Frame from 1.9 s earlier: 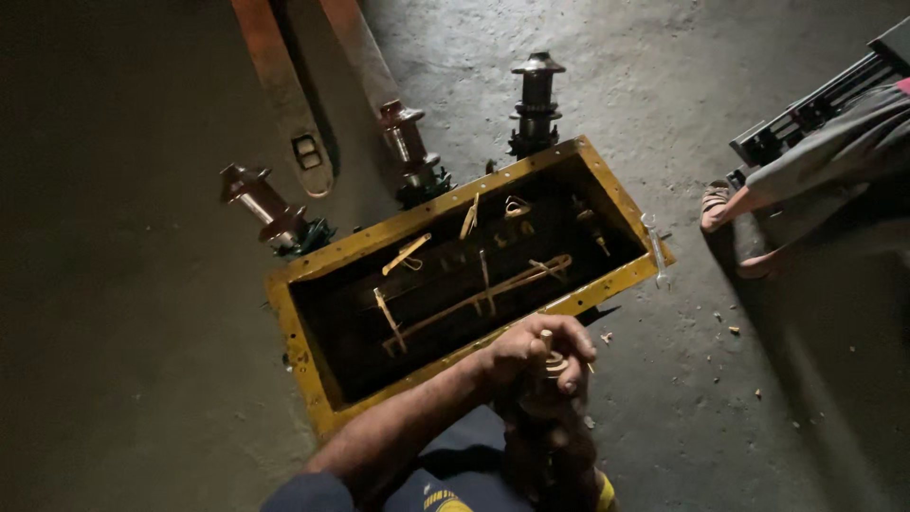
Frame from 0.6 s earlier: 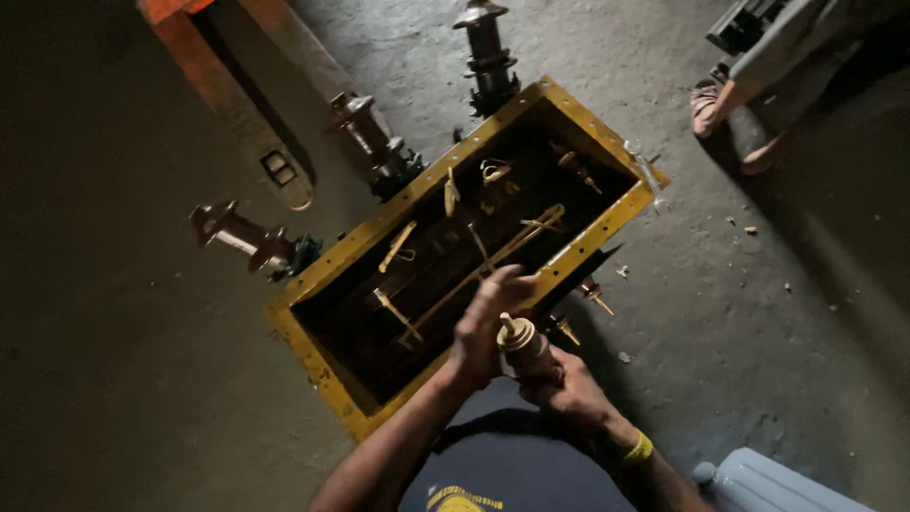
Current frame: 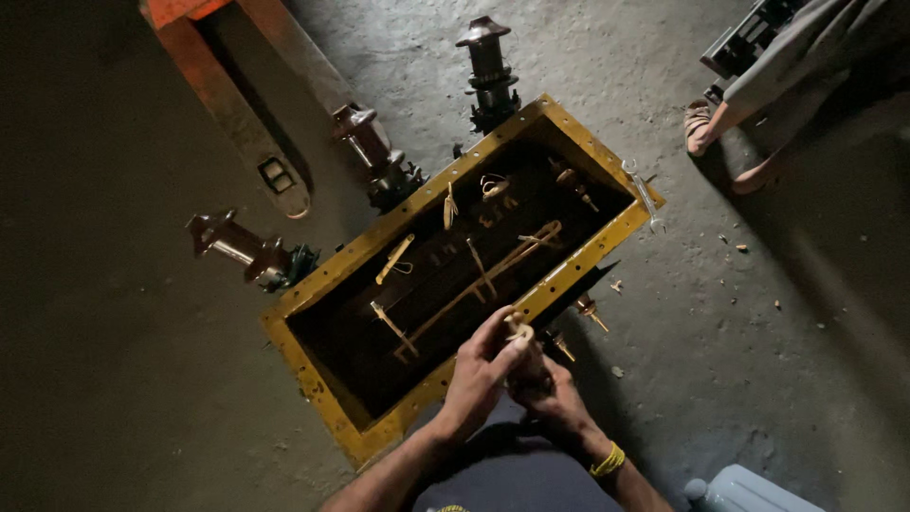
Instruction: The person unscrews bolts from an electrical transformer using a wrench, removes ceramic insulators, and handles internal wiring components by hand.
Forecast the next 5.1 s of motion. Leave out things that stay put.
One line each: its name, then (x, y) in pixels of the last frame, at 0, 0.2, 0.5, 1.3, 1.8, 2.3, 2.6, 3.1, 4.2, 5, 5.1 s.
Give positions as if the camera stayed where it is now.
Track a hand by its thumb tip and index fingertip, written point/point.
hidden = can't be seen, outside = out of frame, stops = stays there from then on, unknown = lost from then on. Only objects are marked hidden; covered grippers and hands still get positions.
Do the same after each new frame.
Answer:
brown ceramic bushing with brass stud: (532, 368) (539, 351) (516, 376) (548, 364) (554, 362) (562, 355) (538, 391) (537, 392) (539, 401) stops
brown ceramic ring with pale washer: (522, 343) (532, 328) (503, 362) (538, 344) (543, 342) (554, 332) (519, 376) (520, 379) (516, 389) stops
small brass nut: (518, 329) (531, 318) (496, 350) (532, 330) (537, 327) (550, 318) (506, 365) (507, 357) (495, 369) hidden hidden
left hand: (519, 343)/(513, 311) (495, 340)/(499, 319) (490, 330)/(515, 290) (492, 359)/(498, 334) (484, 366)/(491, 326) (505, 371)/(513, 329) (503, 331)/(510, 294) (507, 313)/(507, 280) (509, 391)/(507, 355) (495, 342)/(499, 366) (481, 344)/(495, 357)
right hand: (515, 387)/(512, 359) (533, 380)/(532, 344) (507, 403)/(499, 373) (541, 391)/(534, 346) (545, 388)/(545, 355) (550, 382)/(555, 349) (521, 418)/(514, 389) (535, 421)/(526, 384) (555, 426)/(540, 393) (553, 427)/(533, 386) (550, 424)/(535, 383)

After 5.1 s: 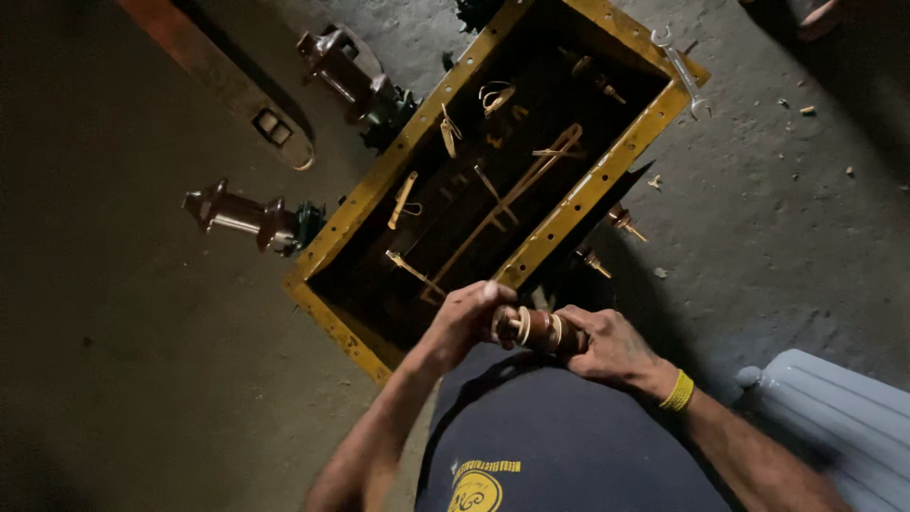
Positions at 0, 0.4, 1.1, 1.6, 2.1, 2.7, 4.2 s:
brown ceramic bushing with brass stud: (559, 334) (560, 332) (559, 332) (557, 334) (554, 336) (556, 332) (572, 316)
brown ceramic ring with pale washer: (533, 327) (534, 324) (533, 323) (532, 325) (529, 330) (529, 323) (486, 307)
left hand: (489, 290)/(507, 300) (481, 295)/(506, 301) (484, 288)/(506, 290) (494, 304)/(513, 297) (502, 300)/(521, 297) (484, 291)/(503, 295) (504, 320)/(505, 288)
right hand: (574, 357)/(554, 317) (569, 356)/(553, 318) (569, 355)/(559, 322) (566, 357)/(557, 327) (562, 363)/(549, 328) (563, 358)/(551, 323) (572, 341)/(581, 311)

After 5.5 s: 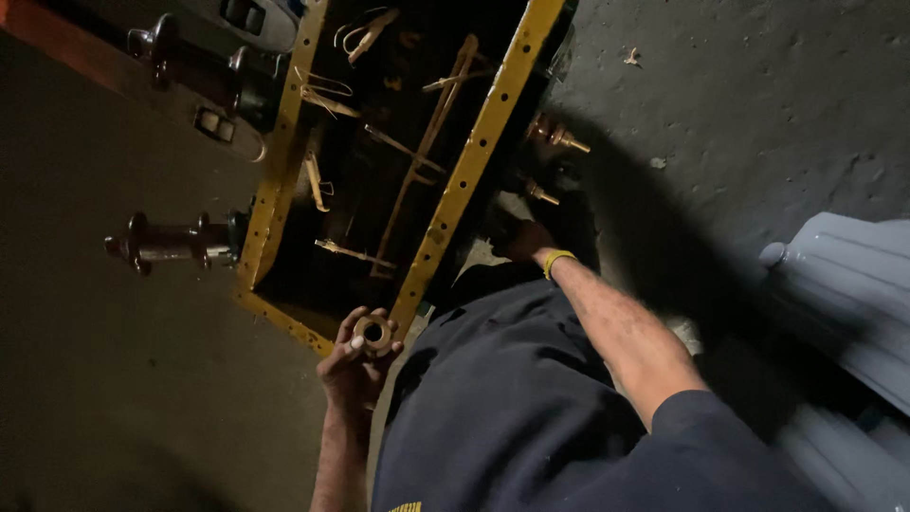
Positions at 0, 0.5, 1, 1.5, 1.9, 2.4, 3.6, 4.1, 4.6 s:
brown ceramic ring with pale washer: (373, 334) (355, 330) (356, 324) (364, 310) (404, 308) (397, 327) (403, 323) (440, 256) (455, 248)
small brass nut: hidden hidden hidden hidden hidden (425, 225) (467, 249) hidden hidden
left hand: (355, 341)/(362, 310) (337, 333)/(347, 306) (344, 330)/(346, 304) (350, 313)/(360, 286) (387, 283)/(408, 254) (373, 311)/(391, 294) (381, 321)/(393, 304) (449, 248)/(444, 244) (458, 236)/(461, 230)
right hand: (489, 252)/(487, 230) (494, 243)/(494, 234) (489, 241)/(481, 233) (495, 242)/(503, 226) (403, 301)/(386, 271) (435, 221)/(421, 218) (485, 263)/(484, 250) (468, 243)/(454, 217) (464, 242)/(463, 217)

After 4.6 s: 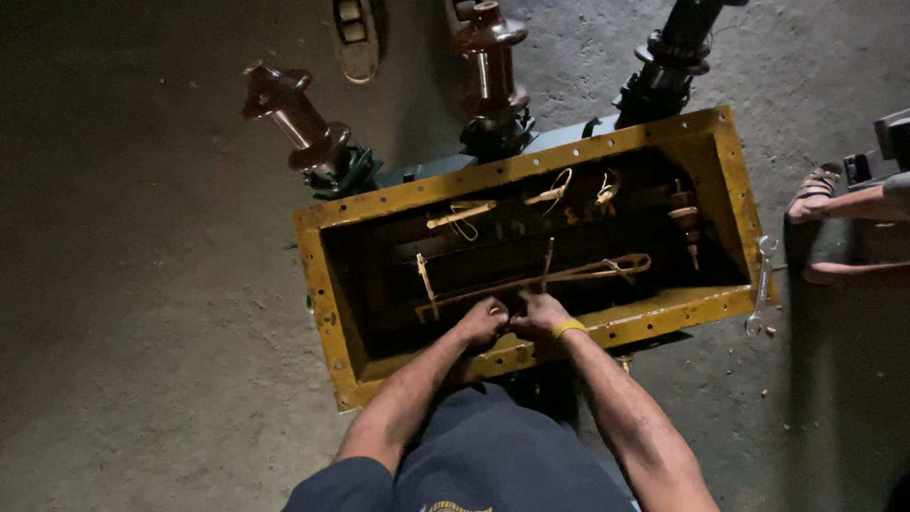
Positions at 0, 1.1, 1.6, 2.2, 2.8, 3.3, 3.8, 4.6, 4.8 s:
left hand: (514, 314)/(513, 309) (504, 321)/(497, 322) (515, 336)/(508, 322) (518, 324)/(504, 307) (513, 304)/(498, 295) (514, 305)/(502, 298) stops
right hand: (512, 321)/(521, 301) (504, 343)/(500, 338) (493, 330)/(504, 327) (542, 399)/(557, 405) (552, 393)/(550, 387) (551, 397)/(547, 391) (547, 391)/(531, 386) (550, 397)/(543, 388) (551, 389)/(526, 387)

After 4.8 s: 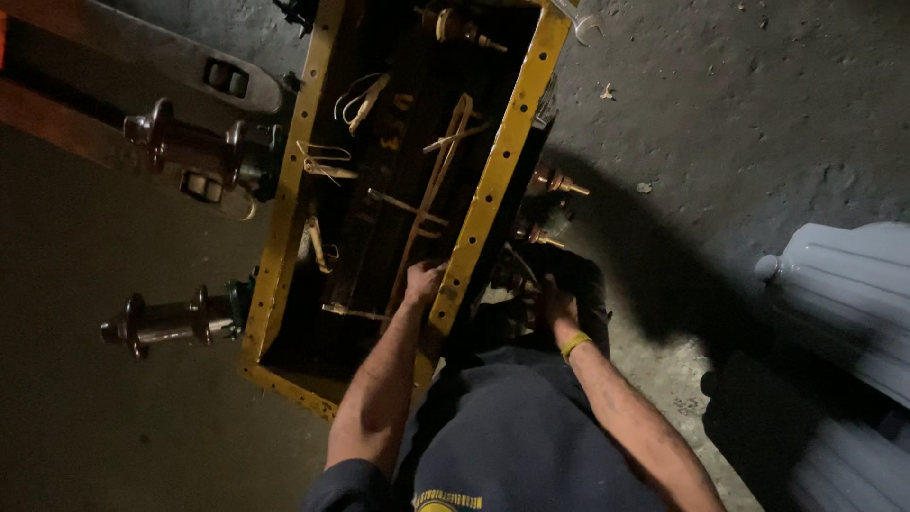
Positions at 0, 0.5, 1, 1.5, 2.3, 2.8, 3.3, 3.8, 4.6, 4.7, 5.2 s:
brown ceramic bushing with brass stud: (513, 283) (510, 282) (510, 286) (507, 291) (503, 290) (510, 286) (525, 263) (517, 271) (504, 281) (517, 264) (513, 269)
left hand: (449, 259)/(450, 260) (444, 262)/(446, 260) (445, 260)/(444, 251) (450, 260)/(449, 253) (446, 274)/(452, 264) (421, 280)/(426, 277) (424, 296)/(427, 297) (421, 299)/(426, 300) (413, 296)/(421, 298) (410, 297)/(417, 298) (422, 281)/(425, 281)
right hand: (547, 276)/(534, 295) (547, 287)/(542, 302) (537, 285)/(536, 290) (532, 291)/(528, 296) (531, 307)/(536, 302) (535, 291)/(537, 286) (546, 268)/(539, 270) (542, 273)/(539, 275) (538, 284)/(532, 296) (544, 269)/(539, 266) (540, 281)/(538, 278)

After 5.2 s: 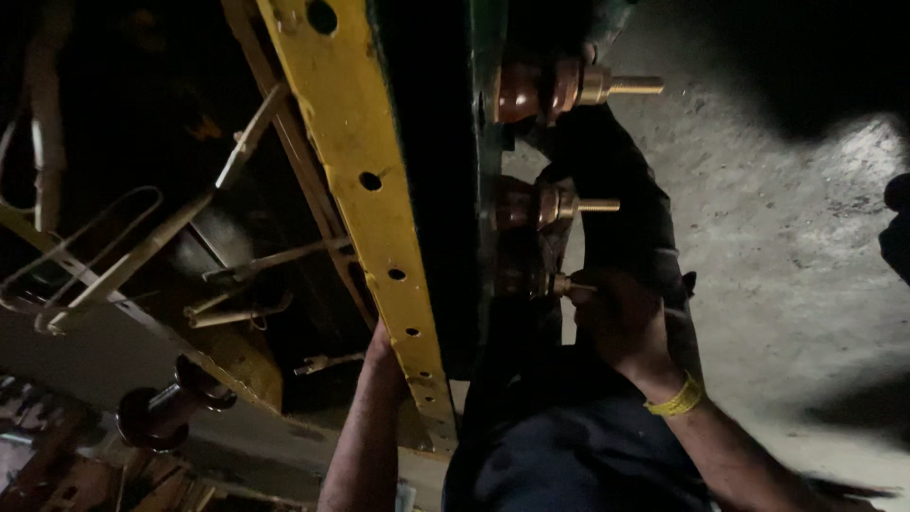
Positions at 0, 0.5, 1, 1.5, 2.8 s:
brown ceramic bushing with brass stud: (532, 283) (534, 297) (542, 296) stops
left hand: (411, 307)/(422, 287) (430, 323)/(436, 293) (446, 314)/(446, 293) (443, 322)/(444, 297) unknown
right hand: (582, 298)/(579, 286) (588, 300)/(576, 296) (586, 311)/(586, 302) (599, 308)/(590, 304) (599, 302)/(595, 300)

